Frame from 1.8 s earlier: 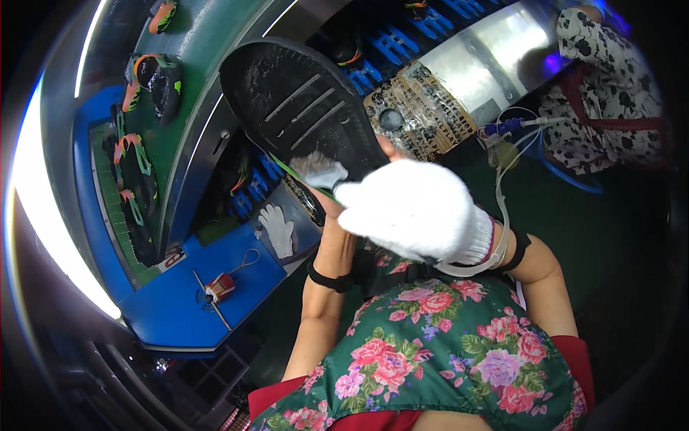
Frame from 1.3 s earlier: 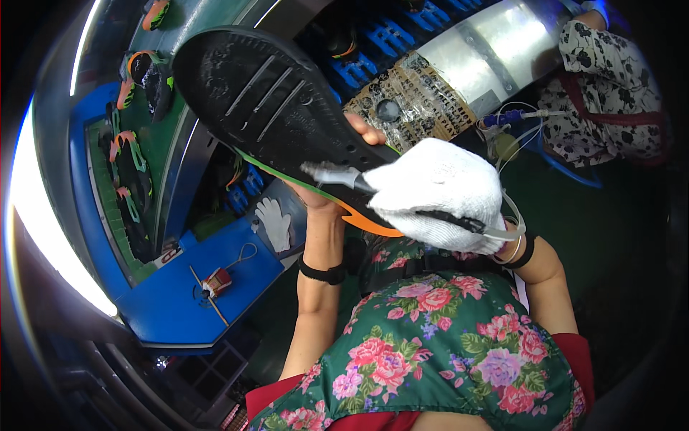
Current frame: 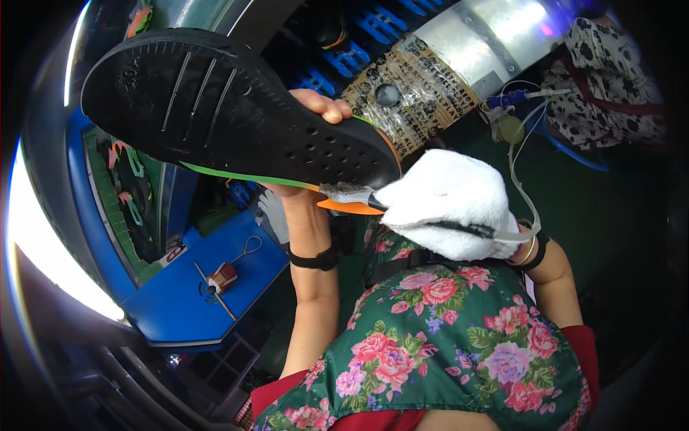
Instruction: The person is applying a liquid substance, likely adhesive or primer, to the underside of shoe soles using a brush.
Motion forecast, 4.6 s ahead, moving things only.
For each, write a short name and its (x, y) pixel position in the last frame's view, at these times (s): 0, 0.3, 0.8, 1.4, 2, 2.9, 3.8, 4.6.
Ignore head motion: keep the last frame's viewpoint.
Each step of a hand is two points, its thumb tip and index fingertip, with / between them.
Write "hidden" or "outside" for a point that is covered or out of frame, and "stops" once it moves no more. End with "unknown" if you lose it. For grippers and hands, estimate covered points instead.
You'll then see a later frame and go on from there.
glue brush with black handle and feed tube: (371, 198) (372, 199) (377, 198) (370, 202) (372, 200) (375, 202) (373, 225) (384, 252)
black shoe sole with orange and green trim: (250, 124) (241, 123) (237, 113) (241, 106) (238, 110) (247, 106) (244, 121) (334, 113)
left hand: (221, 158)/(300, 102) (214, 159)/(293, 104) (209, 147)/(290, 95) (210, 155)/(301, 85) (209, 150)/(300, 92) (204, 155)/(307, 83) (201, 159)/(302, 106) (222, 115)/(365, 78)
right hand: (402, 228)/(391, 218) (403, 228)/(393, 218) (406, 230)/(393, 223) (395, 242)/(375, 239) (403, 232)/(390, 227) (400, 246)/(379, 236) (405, 246)/(400, 245) (417, 262)/(404, 257)

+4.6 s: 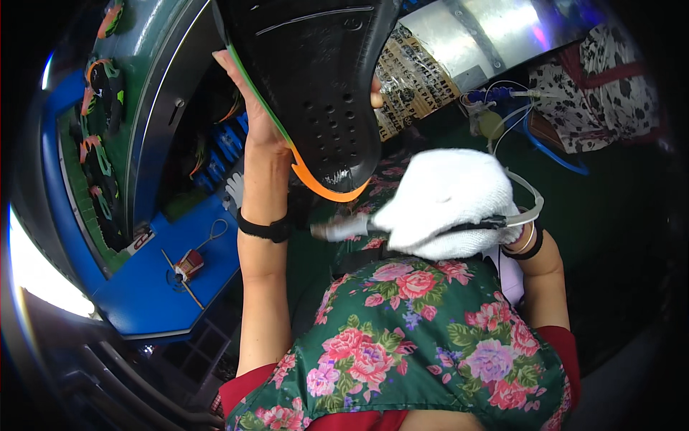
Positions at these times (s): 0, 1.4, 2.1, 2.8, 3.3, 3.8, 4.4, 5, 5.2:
glue brush with black handle and feed tube: (367, 224) (396, 70) (369, 106) (287, 17) (294, 33) (296, 85) (297, 104) (305, 121) (317, 110)
black shoe sole with orange and green trim: (318, 70) (372, 91) (344, 87) (329, 77) (328, 89) (317, 60) (266, 45) (234, 48) (231, 50)
left hand: (196, 69)/(354, 36) (331, 74)/(391, 68) (256, 129)/(323, 94) (291, 129)/(360, 86) (298, 118)/(366, 89) (263, 93)/(347, 44) (219, 83)/(314, 4) (197, 87)/outside (187, 89)/outside
right hand: (404, 236)/(391, 228) (431, 89)/(421, 69) (403, 143)/(396, 122) (336, 109)/(278, 78) (339, 112)/(297, 82) (343, 136)/(313, 116) (339, 154)/(310, 139) (344, 172)/(322, 151) (354, 165)/(341, 148)

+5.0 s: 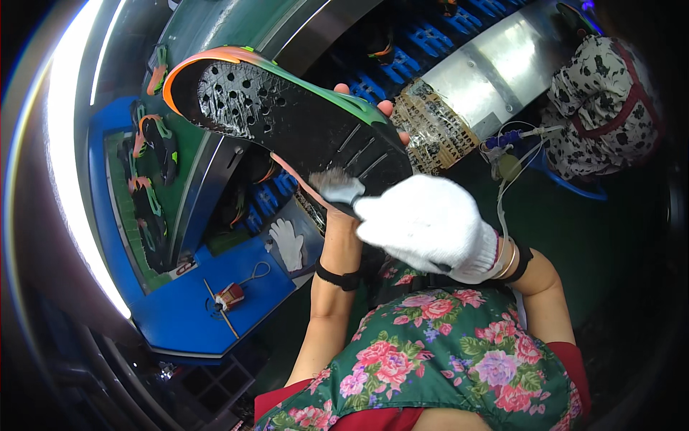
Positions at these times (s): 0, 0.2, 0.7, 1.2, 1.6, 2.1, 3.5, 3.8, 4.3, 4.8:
glue brush with black handle and feed tube: (356, 198) (365, 190) (369, 228) (379, 210) (386, 202) (395, 217) (399, 75) (381, 232) (410, 175) (445, 159)
black shoe sole with orange and green trim: (296, 127) (296, 131) (303, 125) (327, 118) (359, 107) (401, 103) (388, 142) (347, 133) (250, 108) (193, 73)
left hand: (264, 154)/(331, 82) (257, 155)/(333, 80) (258, 158)/(326, 82) (269, 143)/(361, 90) (281, 120)/(382, 95) (339, 109)/(383, 107) (337, 147)/(399, 131) (301, 147)/(364, 117) (200, 146)/(263, 84) (245, 13)/(280, 2)
right hand: (382, 235)/(369, 222) (389, 230)/(381, 220) (402, 253)/(389, 246) (406, 248)/(395, 240) (413, 235)/(397, 230) (433, 248)/(408, 246) (422, 122)/(404, 106) (410, 243)/(403, 233) (443, 178)/(430, 160) (469, 161)/(457, 148)

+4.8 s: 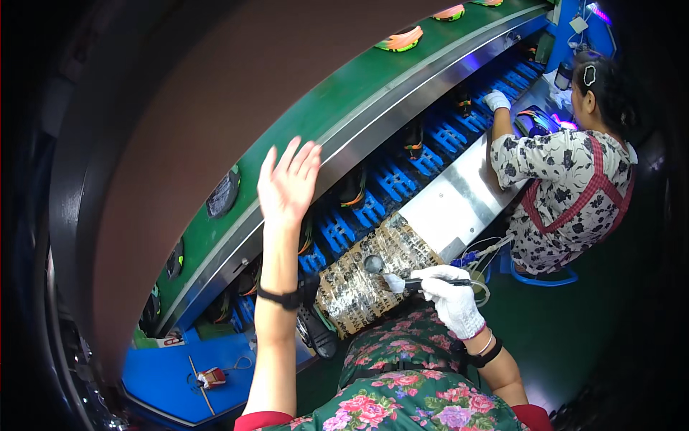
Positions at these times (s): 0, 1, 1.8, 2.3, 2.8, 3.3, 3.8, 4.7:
glue brush with black handle and feed tube: (406, 284) (420, 279) (362, 300) (333, 269) (331, 254) (317, 274) (330, 270) (350, 308)
black shoe sole with orange and green trim: hidden (283, 159) (327, 266) (346, 289) (356, 279) (337, 258) (322, 277) (321, 281)
left hand: (266, 149)/(292, 139) (253, 187)/(257, 192) (327, 295)/(340, 249) (297, 294)/(333, 264) (305, 294)/(348, 263) (300, 290)/(339, 263) (301, 295)/(336, 273) (279, 296)/(353, 276)
right hand: (425, 285)/(416, 276) (440, 284)/(435, 275) (386, 314)/(382, 295) (368, 314)/(352, 298) (354, 294)/(331, 277) (333, 305)/(312, 296) (347, 298)/(339, 285) (368, 329)/(361, 315)

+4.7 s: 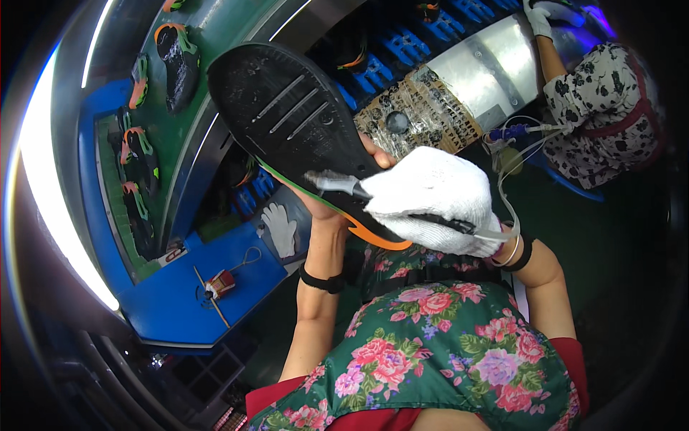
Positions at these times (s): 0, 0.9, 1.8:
glue brush with black handle and feed tube: (356, 187) (371, 196) (390, 201)
black shoe sole with orange and green trim: (314, 151) (291, 140) (290, 135)
left hand: (261, 180)/(359, 141) (234, 171)/(335, 125) (239, 159)/(332, 121)
right hand: (382, 219)/(372, 200) (401, 213)/(399, 204) (413, 225)/(409, 212)

